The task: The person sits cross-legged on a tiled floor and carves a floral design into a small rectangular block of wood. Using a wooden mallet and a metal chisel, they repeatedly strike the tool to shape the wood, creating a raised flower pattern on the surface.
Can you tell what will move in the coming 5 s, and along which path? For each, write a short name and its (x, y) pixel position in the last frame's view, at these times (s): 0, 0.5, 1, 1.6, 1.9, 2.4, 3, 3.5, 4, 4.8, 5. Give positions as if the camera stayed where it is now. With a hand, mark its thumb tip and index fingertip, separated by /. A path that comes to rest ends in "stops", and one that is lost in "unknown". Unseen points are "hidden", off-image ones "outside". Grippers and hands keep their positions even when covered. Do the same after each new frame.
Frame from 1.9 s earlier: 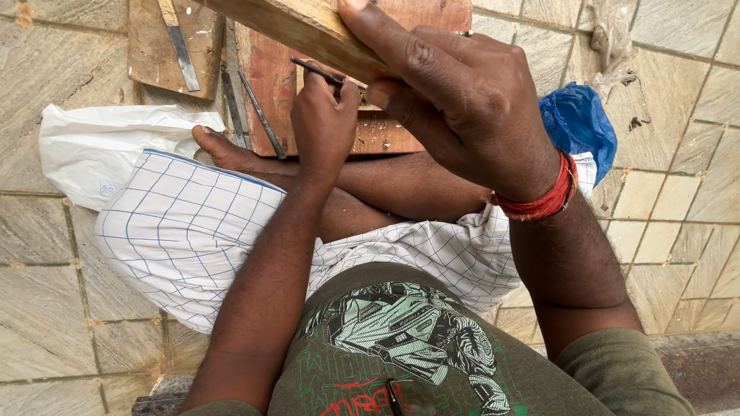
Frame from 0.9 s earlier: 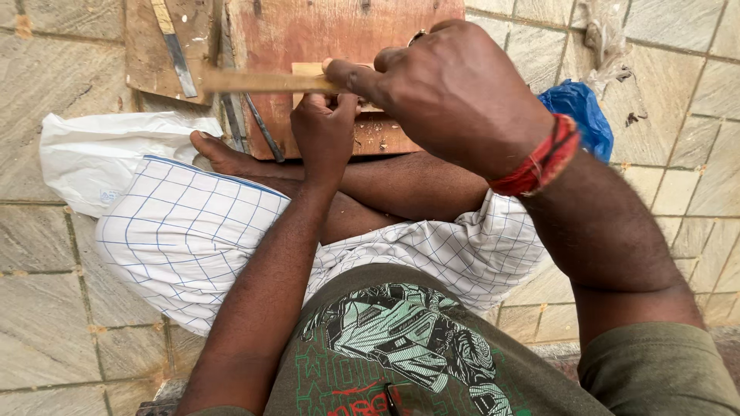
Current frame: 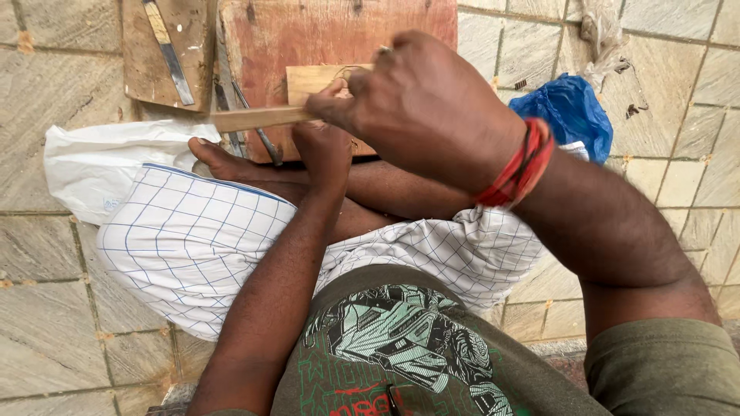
flat wooden mallet stick: (283, 116) (235, 136) (287, 125) (558, 38) (519, 46) (513, 67) (474, 65) (460, 53) (530, 58) (475, 69) (464, 73)
thin dark metal chisel: (330, 96) (344, 95) (358, 95) (347, 89) (317, 100) (339, 80) (375, 60) (375, 65) (376, 69) (390, 64) (394, 71)
left hand: (345, 97)/(336, 83) (333, 100)/(340, 81) (353, 103)/(350, 93) (364, 87)/(352, 61) (326, 90)/(306, 71) (347, 92)/(337, 73) (369, 69)/(363, 46) (372, 78)/(365, 48) (375, 80)/(370, 44) (379, 86)/(381, 74) (380, 85)/(386, 72)
right hand: (347, 114)/(310, 86) (359, 128)/(305, 113) (384, 117)/(339, 107) (554, 48)/(547, 40) (512, 59)/(515, 38) (497, 87)/(517, 46) (462, 93)/(493, 51) (478, 71)/(482, 46) (486, 57)/(485, 33) (482, 104)/(503, 60) (483, 111)/(503, 69)

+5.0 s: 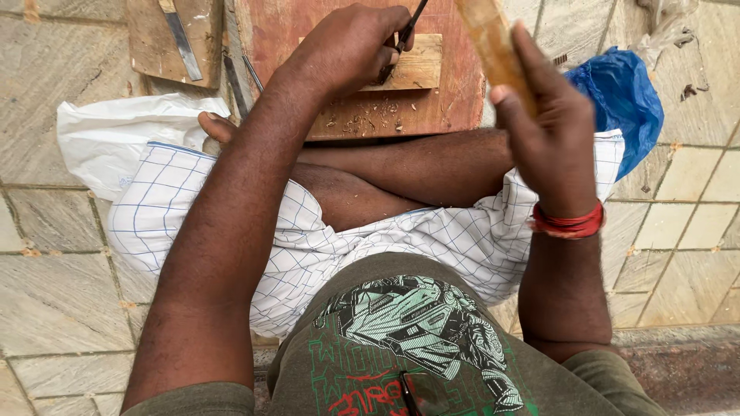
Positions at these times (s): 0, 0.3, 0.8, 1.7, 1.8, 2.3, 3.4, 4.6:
flat wooden mallet stick: (488, 37) (513, 37) (539, 22) (536, 25) (539, 24) (535, 37) (492, 41) (462, 44)
thin dark metal chisel: (406, 35) (412, 32) (282, 75) (303, 55) stops
flat-tipped dark metal chisel: (253, 74) hidden hidden hidden (214, 23) (363, 16) (420, 23) (415, 33)
left hand: (395, 52)/(402, 37) (391, 53)/(399, 48) (276, 99)/(273, 86) (248, 70)/(243, 82) (244, 38)/(235, 47) (376, 21)/(368, 15) (417, 35)/(408, 28) (411, 51)/(401, 43)
right hand: (508, 83)/(535, 32) (536, 87)/(555, 43) (527, 65)/(554, 25) (523, 73)/(553, 31) (524, 70)/(555, 28) (522, 62)/(550, 23) (496, 77)/(530, 17) (484, 115)/(510, 64)

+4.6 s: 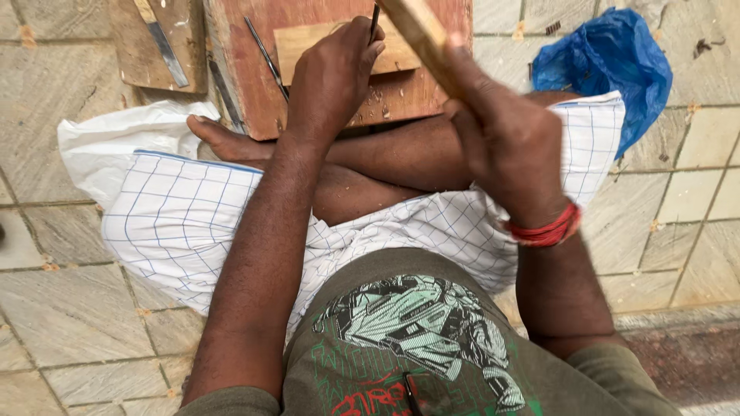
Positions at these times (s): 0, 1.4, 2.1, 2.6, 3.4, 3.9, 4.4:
flat wooden mallet stick: (419, 32) (411, 33) (379, 37) (476, 42) (371, 27) (384, 26) (398, 28)
flat-tipped dark metal chisel: (373, 25) (347, 19) (343, 24) (340, 28) (350, 27) (344, 22) (354, 20)
left hand: (380, 41)/(369, 34) (365, 47)/(361, 39) (364, 56)/(357, 41) (351, 37)/(344, 18) (357, 39)/(349, 24) stops
right hand: (454, 104)/(470, 49) (449, 107)/(452, 51) (437, 120)/(444, 66) (476, 100)/(513, 48) (418, 96)/(418, 38) (420, 92)/(428, 39) (420, 93)/(429, 46)

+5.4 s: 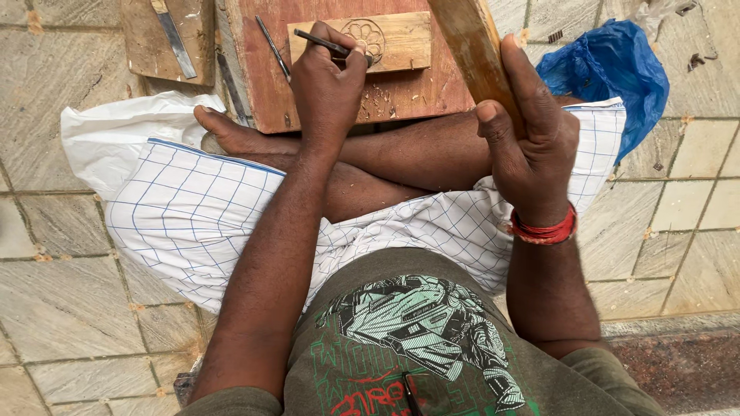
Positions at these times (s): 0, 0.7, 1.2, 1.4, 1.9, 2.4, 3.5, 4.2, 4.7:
flat wooden mallet stick: (474, 46) (406, 21) (455, 25) (404, 19) (474, 14) (516, 19) outside outside outside
flat-tipped dark metal chisel: (335, 47) (360, 33) (360, 23) (370, 24) (369, 17) (340, 4) hidden (413, 29) (411, 34)
left hand: (354, 49)/(349, 47) (368, 50)/(368, 41) (372, 47)/(371, 34) (378, 48)/(373, 34) (379, 44)/(378, 34) (363, 32)/(362, 18) (426, 19)/(427, 5) (443, 7)/(444, 11) (444, 5)/(449, 18)
right hand: (479, 105)/(511, 55) (440, 78)/(436, 15) (471, 74)/(487, 11) (437, 67)/(441, 13) (481, 46)/outside (519, 55)/(540, 7) (475, 15)/outside (513, 58)/(520, 43) (472, 114)/(517, 68)

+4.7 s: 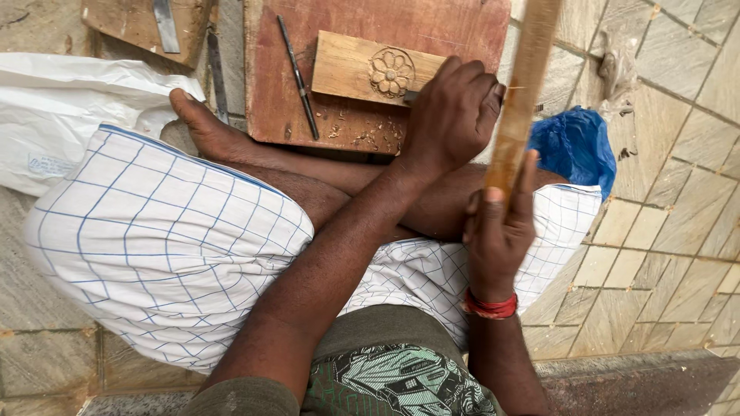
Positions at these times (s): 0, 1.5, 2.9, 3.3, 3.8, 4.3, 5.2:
flat wooden mallet stick: (524, 87) (633, 95) (558, 73) (561, 94) (571, 103) (551, 105) outside
flat-tipped dark metal chisel: (453, 97) (484, 111) (462, 91) (326, 52) (365, 78) (367, 76) (378, 57)
left hand: (501, 86)/(490, 95) (527, 118)/(512, 111) (502, 69)/(487, 93) (317, 26)/(335, 29) (390, 87)/(390, 80) (387, 79)/(380, 67) (394, 67)/(392, 57)
right hand: (513, 191)/(557, 162) (561, 201)/(601, 168) (550, 182)/(568, 148) (549, 166)/(564, 134) (558, 163)/(575, 127) (540, 161)/(559, 129) (516, 49)/outside

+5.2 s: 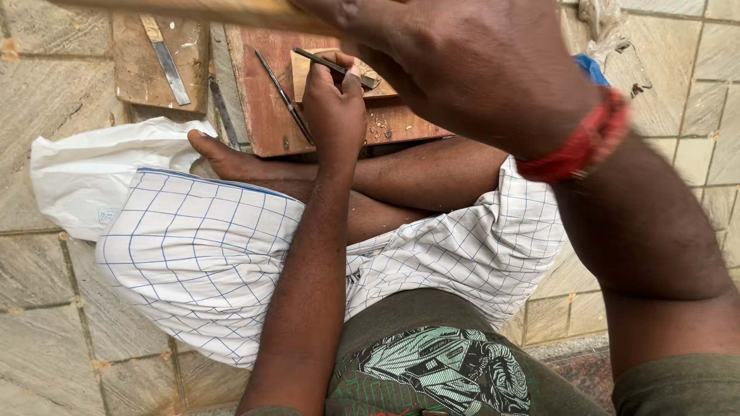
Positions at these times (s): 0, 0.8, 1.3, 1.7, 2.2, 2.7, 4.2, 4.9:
flat wooden mallet stick: (249, 9) (301, 18) (502, 28) (546, 35) (518, 34) (513, 40) hidden hidden
flat-tipped dark metal chisel: (335, 67) (349, 58) (342, 58) (351, 58) (378, 64) (368, 40) (376, 52) (387, 56)
left hand: (353, 71)/(348, 63) (369, 74)/(368, 61) (361, 65)/(350, 50) (367, 66)/(362, 56) (401, 77)/(401, 72) (383, 59)/(380, 48) (370, 65)/(371, 56) (390, 57)/(391, 52)
right hand: (355, 37)/outside (420, 34)/(407, 13) (511, 45)/(515, 5) (554, 30)/(551, 9) (521, 44)/(530, 12) (516, 48)/(522, 20) unknown

